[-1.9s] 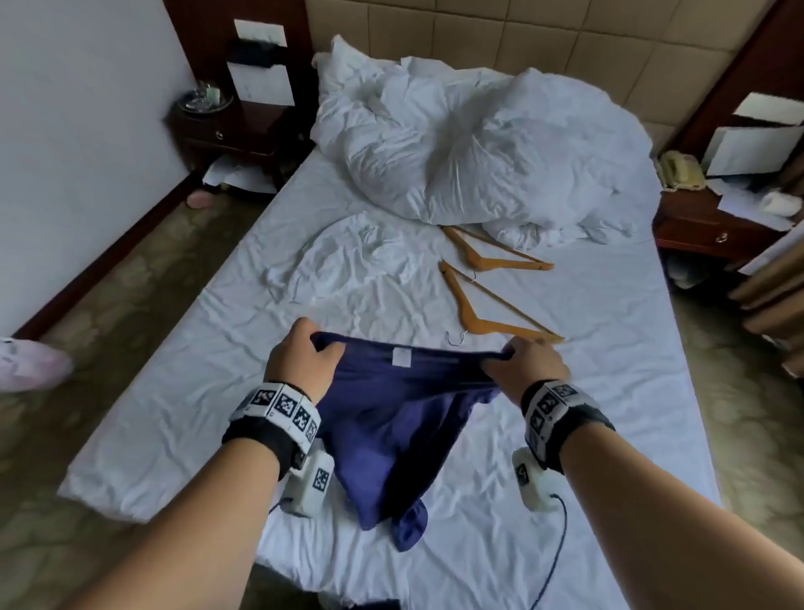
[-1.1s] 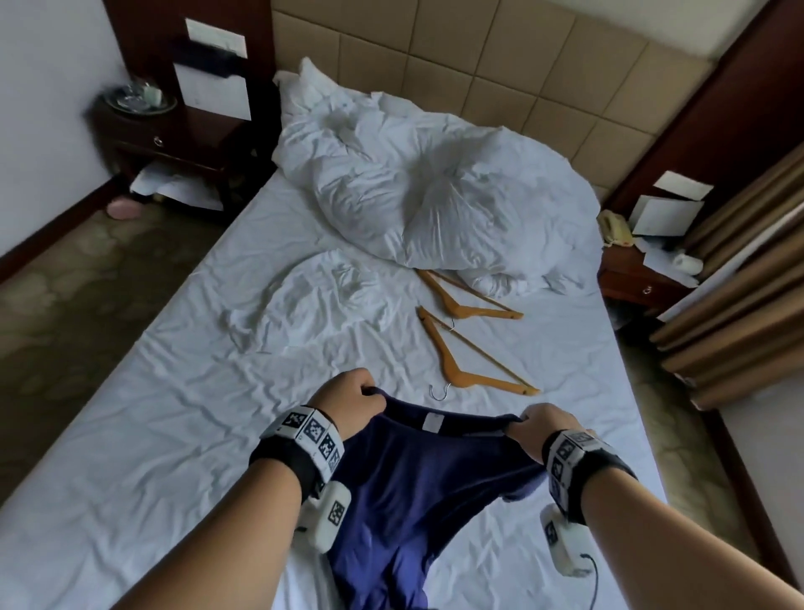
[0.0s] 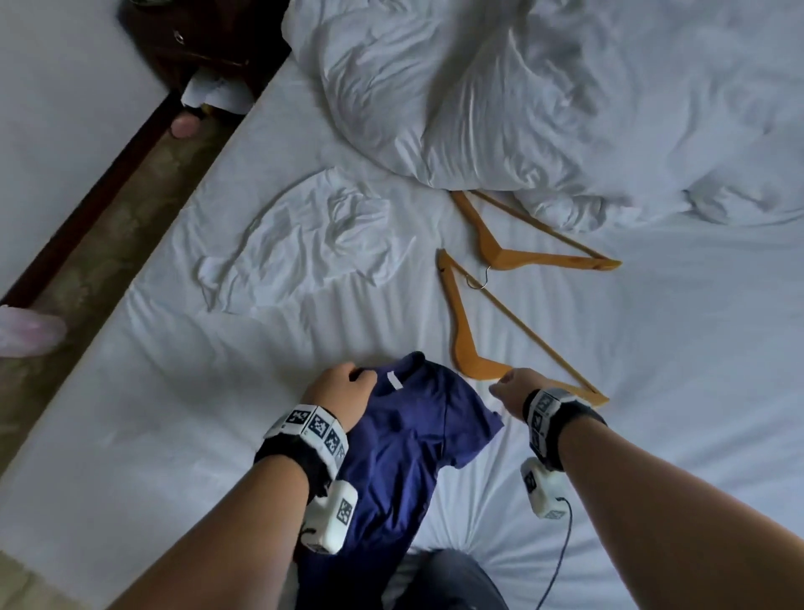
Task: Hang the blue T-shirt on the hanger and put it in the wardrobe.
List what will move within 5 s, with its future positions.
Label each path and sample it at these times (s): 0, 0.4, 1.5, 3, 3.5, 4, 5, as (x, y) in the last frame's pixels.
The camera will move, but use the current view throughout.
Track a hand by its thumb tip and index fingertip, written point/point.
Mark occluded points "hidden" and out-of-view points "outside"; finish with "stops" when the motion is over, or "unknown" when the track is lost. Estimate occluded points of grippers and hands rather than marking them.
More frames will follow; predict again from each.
navy blue T-shirt: (383, 465) (397, 464) (374, 467) outside outside outside outside
wooden hanger: (472, 360) (470, 363) (474, 351) hidden hidden hidden (442, 232)
left hand: (369, 374)/(363, 392) (366, 371)/(364, 388) (349, 337)/(350, 355) outside outside outside outside
right hand: (494, 389)/(499, 393) (517, 395)/(518, 367) (511, 377)/(521, 386) unknown

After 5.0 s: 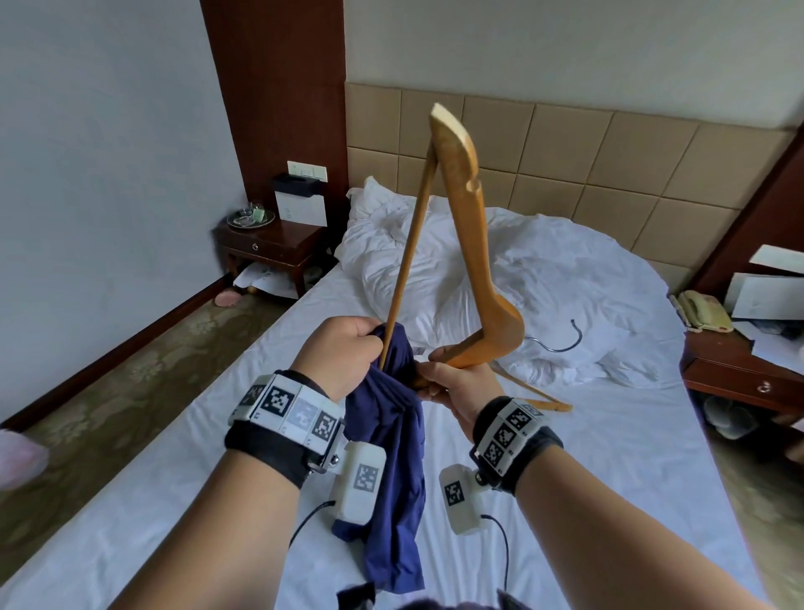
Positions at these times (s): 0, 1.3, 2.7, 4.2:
navy blue T-shirt: (396, 453) (387, 438) (365, 443) (402, 454)
wooden hanger: (500, 327) (487, 336) (481, 342) (517, 387)
left hand: (375, 345)/(402, 347) (351, 356)/(383, 350) (348, 343)/(378, 321) (308, 382)/(333, 353)
right hand: (419, 370)/(429, 366) (434, 380)/(437, 380) (409, 387)/(407, 386) (511, 422)/(512, 412)

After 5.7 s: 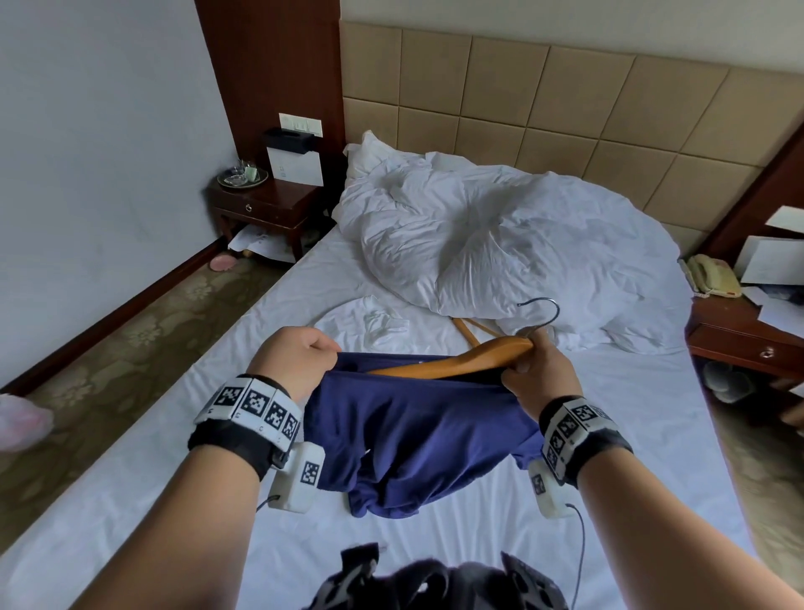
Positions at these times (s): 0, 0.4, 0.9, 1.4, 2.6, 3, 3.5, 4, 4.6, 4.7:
navy blue T-shirt: (415, 434) (408, 422) (356, 450) (440, 569) (599, 458) (496, 403) (489, 391) (500, 419) (528, 414) (526, 416)
wooden hanger: (509, 352) (491, 304) (484, 237) (668, 192) (623, 125) (533, 54) (533, 99) (546, 171) (613, 150) (619, 145)
left hand: (324, 354)/(341, 353) (348, 340)/(350, 339) (286, 306)/(307, 290) (505, 300)/(484, 280) (563, 201)/(509, 221) (468, 127)/(449, 137) (472, 157)/(454, 170) (501, 231)/(477, 224) (324, 299)/(336, 274) (321, 301)/(333, 273)
right hand: (513, 375)/(516, 346) (495, 329)/(499, 298) (506, 272)/(511, 201) (678, 264)/(697, 161) outside (753, 291)/(745, 288) (656, 216)/(664, 146) (589, 251)/(612, 237) (657, 218)/(688, 214) (657, 218)/(692, 212)

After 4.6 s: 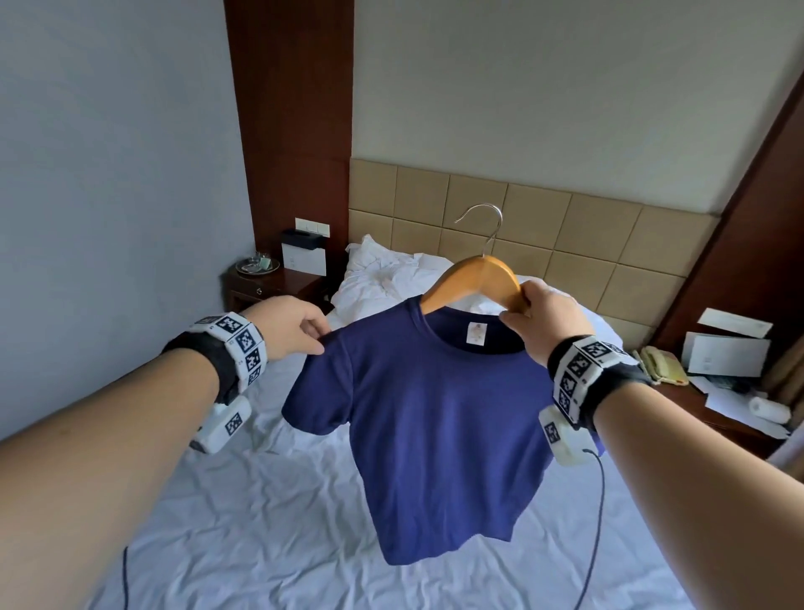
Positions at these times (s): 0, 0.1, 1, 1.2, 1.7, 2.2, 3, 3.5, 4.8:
navy blue T-shirt: (440, 428) (438, 429) (431, 438) (433, 439) (428, 430) (423, 410) (382, 447) (322, 502) hidden
wooden hanger: (481, 275) (484, 273) (446, 274) (462, 268) (461, 273) (442, 270) (409, 302) (333, 301) hidden
left hand: (319, 351)/(328, 337) (317, 352)/(326, 336) (417, 324)/(393, 316) (426, 306)/(406, 306) (426, 305)/(407, 308) (406, 299)/(393, 299) (364, 346)/(359, 329) (194, 406)/(178, 404) unknown
right hand: (508, 312)/(522, 310) (508, 312)/(523, 309) (478, 315)/(496, 301) (490, 314)/(507, 294) (530, 325)/(533, 329) (566, 390)/(566, 386) (473, 378)/(496, 387) (416, 384)/(442, 388) outside

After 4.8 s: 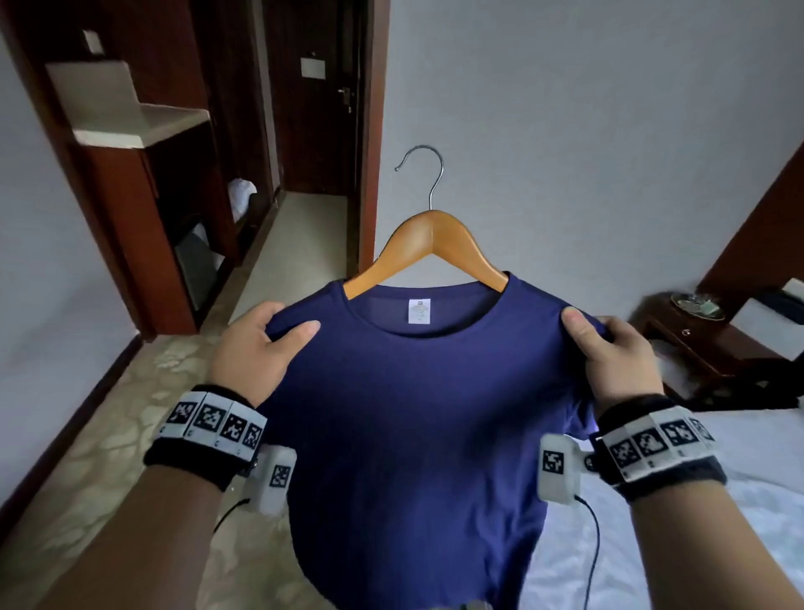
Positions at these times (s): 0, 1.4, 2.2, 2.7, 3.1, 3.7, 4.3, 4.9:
navy blue T-shirt: (421, 447) (271, 224) (250, 194) (261, 165) (265, 157) (278, 145) (281, 126) (280, 114)
wooden hanger: (432, 233) (260, 146) (247, 146) (254, 124) (261, 121) (276, 116) (276, 98) (272, 80)
left hand: (313, 323)/(296, 336) (211, 187)/(203, 193) (210, 168)/(204, 173) (224, 144)/(218, 146) (235, 139)/(231, 142) (252, 130)/(248, 132) (258, 110)/(254, 112) (255, 95)/(251, 97)
right hand: (568, 311)/(572, 330) (327, 175)/(333, 187) (293, 166)/(299, 177) (295, 143)/(300, 152) (295, 132)/(302, 144) (305, 129)/(310, 138) (304, 111)/(307, 118) (298, 90)/(301, 96)

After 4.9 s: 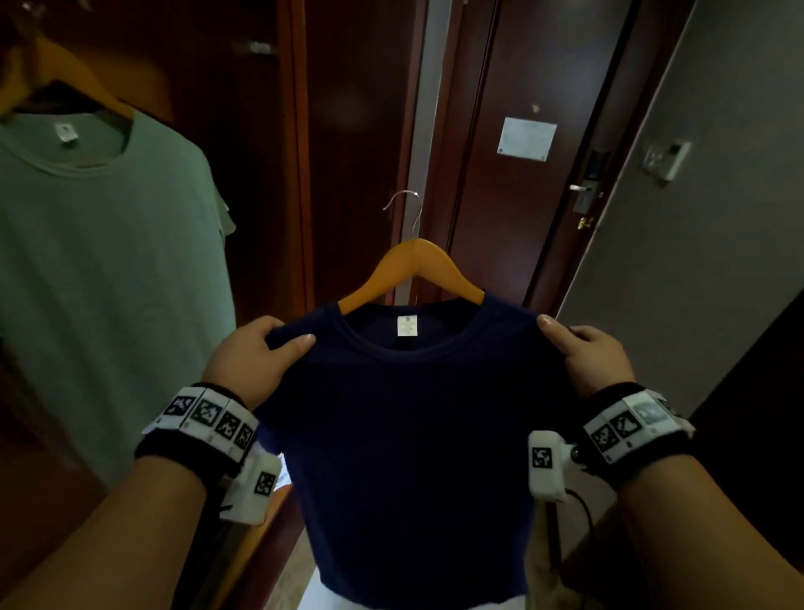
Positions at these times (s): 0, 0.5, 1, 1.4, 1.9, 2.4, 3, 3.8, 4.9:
navy blue T-shirt: (412, 459) (332, 338) (249, 284) (215, 239) (177, 185) (178, 188) (169, 198) (152, 216) (168, 232)
wooden hanger: (416, 258) (308, 215) (192, 154) (154, 94) (103, 31) (84, 32) (77, 58) (68, 61) (60, 66)
left hand: (311, 335)/(292, 341) (231, 282)/(213, 289) (125, 231)/(87, 247) (76, 164)/(55, 174) (33, 107)/(6, 109) (32, 119)/(6, 119) (27, 140)/(1, 150) outside outside
right hand: (540, 318)/(545, 338) (400, 252)/(406, 266) (291, 190)/(294, 209) (260, 147)/(263, 166) (218, 106)/(218, 117) (198, 102)/(198, 110) (192, 127)/(194, 132) (152, 108)/(138, 91) (162, 122)/(148, 107)

